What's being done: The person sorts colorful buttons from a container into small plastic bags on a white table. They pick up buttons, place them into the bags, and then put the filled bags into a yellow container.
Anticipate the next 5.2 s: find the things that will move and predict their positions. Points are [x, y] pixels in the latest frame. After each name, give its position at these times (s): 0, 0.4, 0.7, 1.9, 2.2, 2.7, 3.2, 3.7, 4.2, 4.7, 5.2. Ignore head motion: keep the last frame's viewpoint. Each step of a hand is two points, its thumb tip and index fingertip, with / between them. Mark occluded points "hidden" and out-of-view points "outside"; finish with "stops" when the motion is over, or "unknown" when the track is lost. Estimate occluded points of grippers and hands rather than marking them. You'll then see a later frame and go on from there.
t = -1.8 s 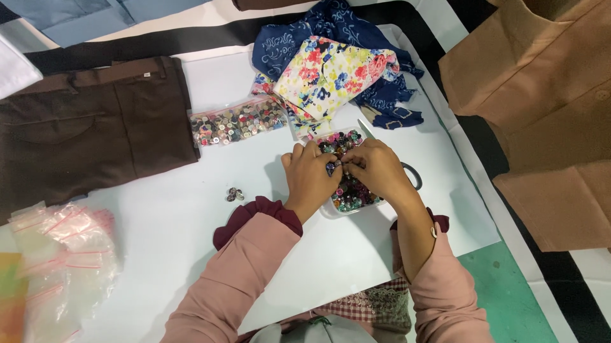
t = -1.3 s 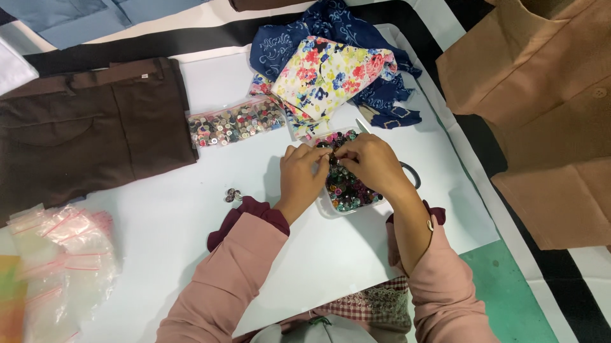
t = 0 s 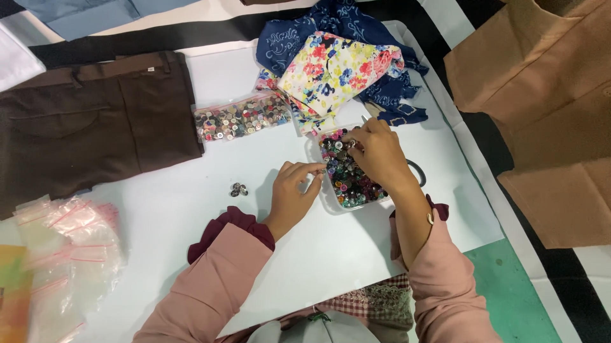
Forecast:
shiny gray button: [325, 167] [324, 168] [325, 169] [231, 196] [230, 198] [237, 202] stops
shiny gray button: hidden hidden [340, 142] [245, 193] stops
left hand: [320, 176]/[325, 168] [321, 177]/[327, 169] [320, 177]/[325, 169] [232, 202]/[227, 196] [229, 199]/[226, 193] [224, 198]/[224, 186] [313, 193]/[315, 182] [349, 168]/[353, 159] [355, 168]/[356, 163] [350, 167]/[351, 164] [349, 170]/[348, 171]
right hand: [352, 152]/[348, 142] [344, 150]/[340, 143] [345, 141]/[343, 139] [249, 193]/[251, 194] [247, 192]/[251, 189] [254, 193]/[251, 191] [352, 157]/[353, 152] [379, 174]/[382, 172] [379, 173]/[377, 169] [377, 167]/[374, 161] [367, 167]/[366, 163]

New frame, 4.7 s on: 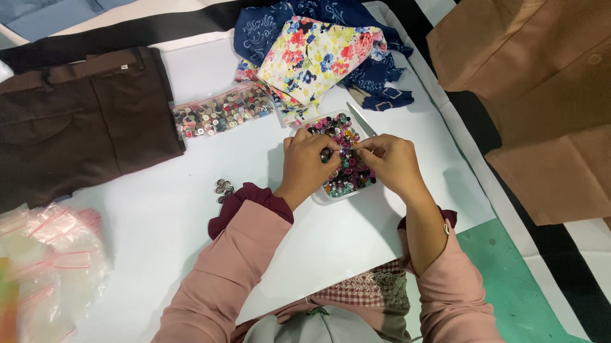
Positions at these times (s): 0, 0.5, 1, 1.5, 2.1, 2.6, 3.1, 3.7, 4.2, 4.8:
shiny gray button: hidden hidden hidden [324, 146] [313, 162] [286, 174] [209, 190] [220, 198] [226, 204] [226, 204]
shiny gray button: hidden hidden hidden hidden hidden [332, 139] [290, 133] [230, 200] stops
left hand: [333, 155]/[335, 152] [333, 158]/[332, 159] [335, 151]/[335, 141] [319, 153]/[320, 148] [308, 167]/[312, 160] [282, 179]/[286, 172] [206, 194]/[204, 191] [218, 210]/[216, 197] [212, 203]/[213, 197] [213, 202]/[214, 188]
right hand: [361, 154]/[357, 148] [350, 154]/[350, 150] [345, 145]/[343, 142] [342, 135]/[340, 133] [339, 135]/[336, 134] [333, 139]/[333, 136] [295, 135]/[295, 129] [237, 198]/[238, 195] [237, 188]/[231, 189] [242, 179]/[231, 180]

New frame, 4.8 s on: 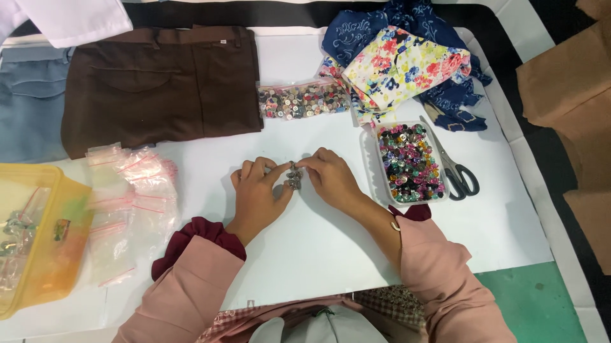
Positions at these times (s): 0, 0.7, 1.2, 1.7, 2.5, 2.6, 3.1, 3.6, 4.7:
small clear zip bag: hidden hidden [135, 239] [217, 226] [261, 162] [262, 163] [269, 164] [265, 169] [258, 159]
left hand: [285, 183]/[288, 170] [171, 250]/[140, 228] [120, 253]/[126, 240] [196, 238]/[183, 222] [265, 154]/[256, 159] [264, 155]/[258, 163] [279, 168]/[270, 148] [281, 175]/[275, 150] [277, 165]/[253, 141]
right hand: [311, 168]/[301, 167] [223, 225]/[212, 224] [171, 233]/[165, 222] [214, 210]/[208, 208] [273, 157]/[267, 153] [275, 155]/[268, 154] [282, 164]/[273, 157] [281, 171]/[274, 159] [297, 167]/[293, 164]

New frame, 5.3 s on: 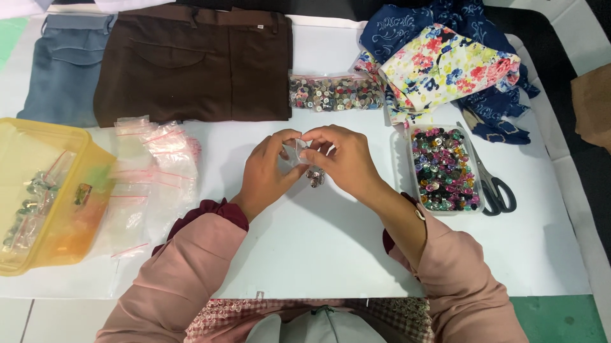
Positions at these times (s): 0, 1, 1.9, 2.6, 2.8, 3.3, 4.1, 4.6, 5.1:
left hand: [306, 162]/[297, 137] [313, 171]/[306, 133] [297, 155]/[296, 124] [304, 156]/[296, 128] [311, 159]/[301, 134] [302, 151]/[292, 130] [302, 153]/[291, 134] [307, 159]/[297, 138] [309, 161]/[301, 139]
right hand: [304, 153]/[304, 140] [311, 150]/[312, 141] [328, 173]/[309, 160] [316, 150]/[314, 138] [307, 147]/[304, 133] [323, 151]/[315, 144] [316, 184]/[313, 181] [313, 146]/[315, 135] [307, 145]/[302, 136]

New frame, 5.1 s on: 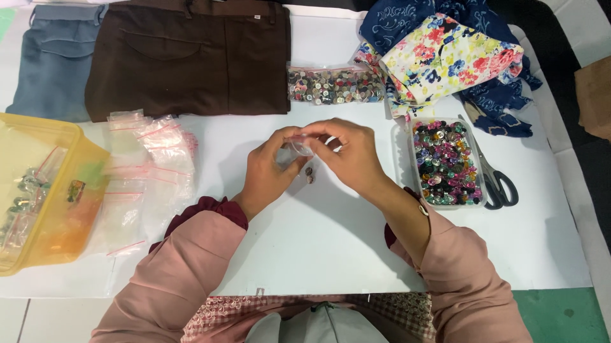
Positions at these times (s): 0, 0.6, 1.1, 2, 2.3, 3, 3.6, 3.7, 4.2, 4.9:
small clear zip bag: [295, 151] [287, 143] [291, 147] [299, 154] [303, 155] outside outside outside outside [3, 224]
left hand: [309, 155]/[301, 133] [298, 146]/[290, 122] [303, 152]/[296, 126] [299, 153]/[287, 112] [301, 143]/[299, 138] [91, 215]/[52, 200] outside outside outside/[4, 234] [273, 142]/[265, 134]
right hand: [306, 140]/[301, 130] [311, 179]/[307, 173] [317, 135]/[313, 128] [311, 147]/[307, 145] [304, 147]/[318, 127] [69, 203]/[71, 183] [1, 215]/outside [20, 228]/[17, 247] [19, 235]/[17, 228] [345, 138]/[338, 127]

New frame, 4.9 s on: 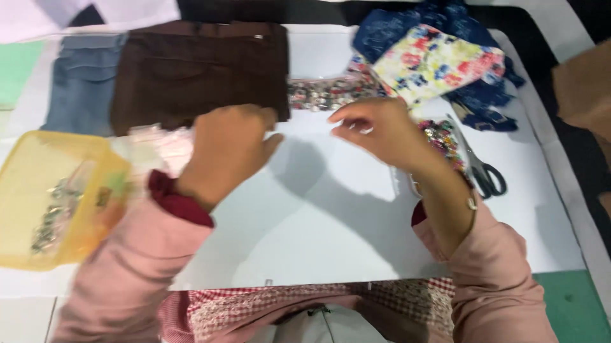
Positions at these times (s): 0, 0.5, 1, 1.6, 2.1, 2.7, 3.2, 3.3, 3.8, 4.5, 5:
dark round button: hidden hidden hidden [414, 142] [322, 153] stops
dark round button: hidden hidden hidden [419, 138] [334, 159] [331, 155] stops
left hand: [275, 139]/[268, 133] [415, 163]/[419, 158] [427, 161]/[428, 156] [406, 145]/[413, 138] [316, 155]/[320, 150] [320, 154]/[324, 147] [396, 167]/[402, 164] [421, 171]/[423, 168] [428, 177]/[427, 170] [433, 164]/[433, 163] [430, 164]/[431, 162]
right hand: [337, 133]/[330, 123] [453, 157]/[446, 148] [446, 165]/[442, 157] [426, 139]/[423, 135] [341, 162]/[339, 156] [337, 158]/[333, 151] [446, 149]/[447, 134] [456, 157]/[455, 146] [454, 163]/[453, 153] [453, 162]/[454, 156] [447, 163]/[448, 159]

